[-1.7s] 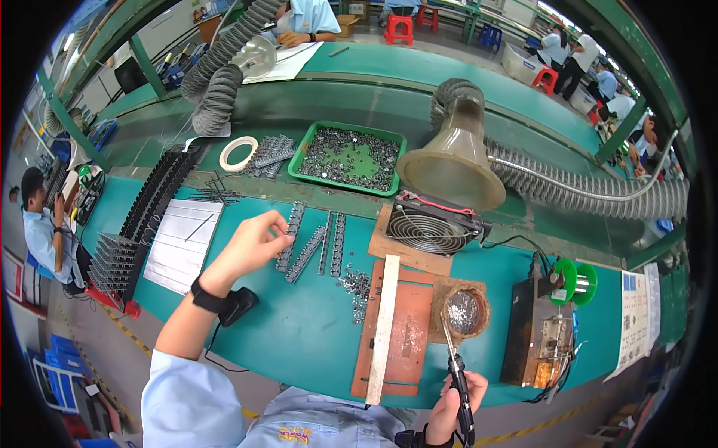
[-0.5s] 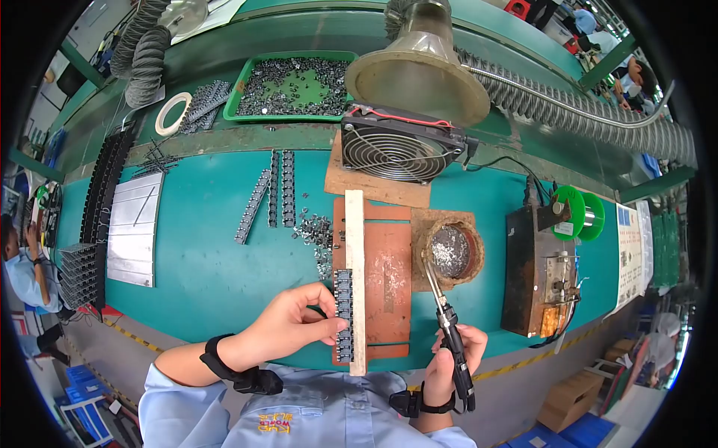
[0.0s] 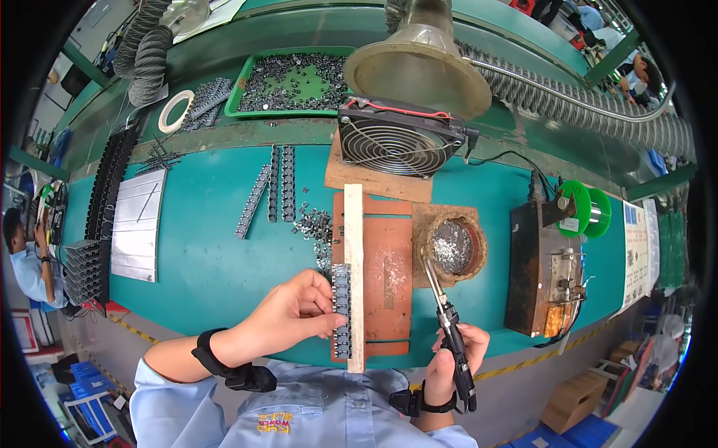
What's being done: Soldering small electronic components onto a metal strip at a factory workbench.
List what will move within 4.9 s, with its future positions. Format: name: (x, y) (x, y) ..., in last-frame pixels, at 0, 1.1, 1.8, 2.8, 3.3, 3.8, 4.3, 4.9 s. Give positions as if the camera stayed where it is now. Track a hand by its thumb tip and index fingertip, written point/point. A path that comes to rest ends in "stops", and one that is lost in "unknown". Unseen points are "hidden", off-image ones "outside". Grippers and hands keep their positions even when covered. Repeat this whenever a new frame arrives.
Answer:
black soldering iron: (451, 328) (449, 330) (446, 331) (453, 329) (445, 312) (441, 311) stops
left hand: (340, 318)/(326, 311) (353, 278)/(335, 291) (348, 346)/(318, 351) (314, 278)/(316, 271) (321, 275)/(327, 276) (320, 269)/(327, 262) (326, 276)/(333, 266) (328, 273)/(329, 267)
right hand: (445, 352)/(462, 326) (439, 352)/(458, 325) (429, 347)/(454, 324) (446, 355)/(465, 330) (441, 349)/(463, 319) (435, 344)/(458, 318) (431, 347)/(453, 321) (431, 349)/(451, 321)

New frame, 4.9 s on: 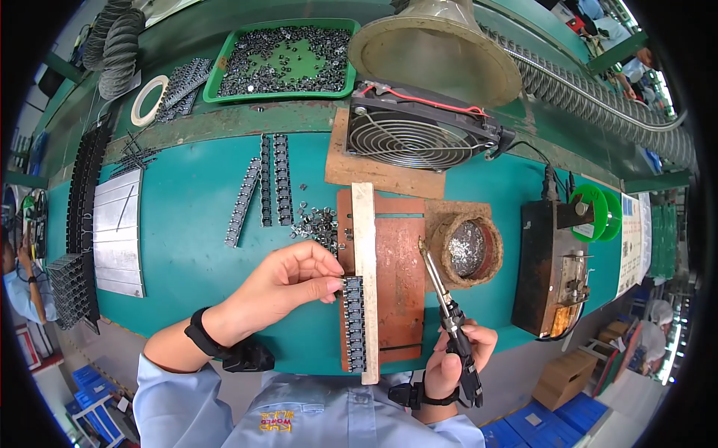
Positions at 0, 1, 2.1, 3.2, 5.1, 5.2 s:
black soldering iron: (454, 324) (454, 326) (409, 351) (406, 355) (414, 352) (414, 352)
left hand: (337, 284)/(337, 277) (337, 282)/(341, 289) (339, 282)/(344, 287) (342, 281)/(348, 288) unknown
right hand: (450, 361)/(466, 327) (452, 359)/(467, 323) (400, 375)/(423, 351) (399, 384)/(424, 359) (405, 378)/(430, 354) (405, 379)/(431, 356)

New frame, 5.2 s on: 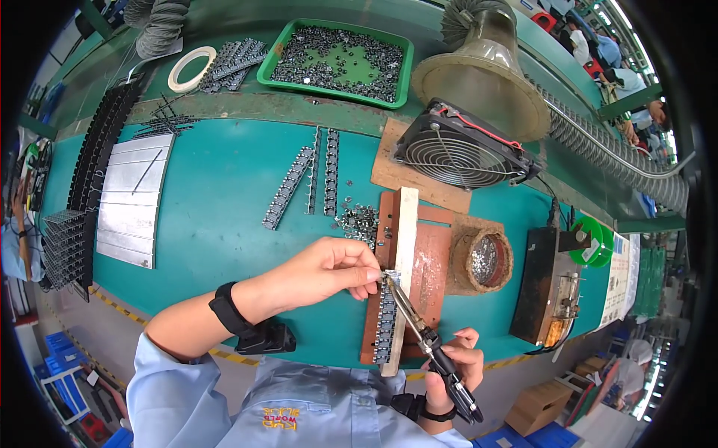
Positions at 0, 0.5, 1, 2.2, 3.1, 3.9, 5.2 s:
black soldering iron: (433, 347) (427, 350) (466, 332) (463, 335) (462, 334) (462, 334) (424, 358)
left hand: (377, 273)/(377, 281) (377, 273)/(377, 281) (376, 273)/(376, 281) (354, 279)/(357, 277) (367, 285)/(369, 268) (370, 283)/(371, 268) (373, 284)/(372, 291)
right hand: (423, 372)/(447, 352) (419, 375)/(442, 354) (458, 351)/(477, 332) (453, 355)/(472, 334) (453, 357)/(470, 335) (452, 357)/(470, 338) (411, 385)/(437, 359)

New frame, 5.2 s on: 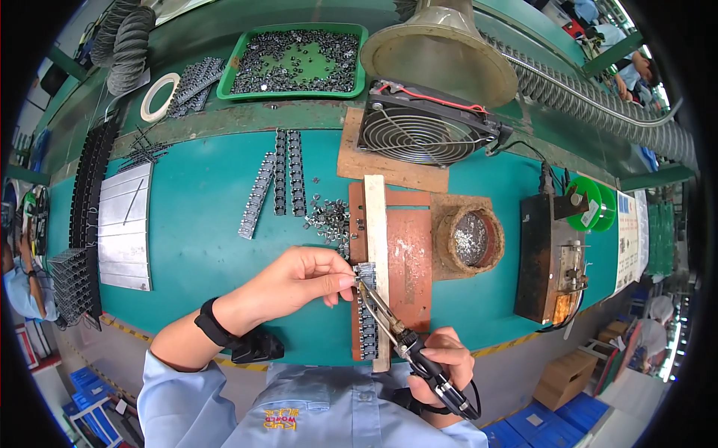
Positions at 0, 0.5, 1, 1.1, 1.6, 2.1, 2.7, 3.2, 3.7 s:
black soldering iron: (415, 351) (415, 350) (416, 352) (416, 352) (453, 321) stops
tiny electronic component: hidden hidden hidden hidden hidden hidden (339, 255) (337, 270) (342, 287)
right hand: (404, 380)/(430, 350) (403, 378)/(429, 348) (404, 383)/(429, 351) (405, 383)/(428, 352) (433, 343)/(470, 330) stops

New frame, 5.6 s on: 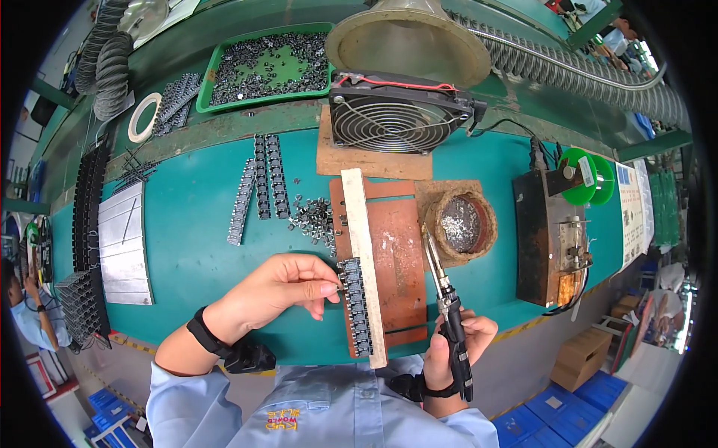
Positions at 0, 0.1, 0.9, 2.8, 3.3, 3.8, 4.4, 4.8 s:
black soldering iron: (451, 314) (450, 315) (450, 315) (411, 352) (408, 354) (471, 309) (459, 313) (456, 313)
right hand: (433, 341)/(467, 321) (432, 342)/(467, 322) (433, 344)/(466, 321) (403, 384)/(427, 353) (403, 386)/(425, 355) (449, 321)/(482, 314) (442, 331)/(476, 320) (439, 334)/(474, 323)

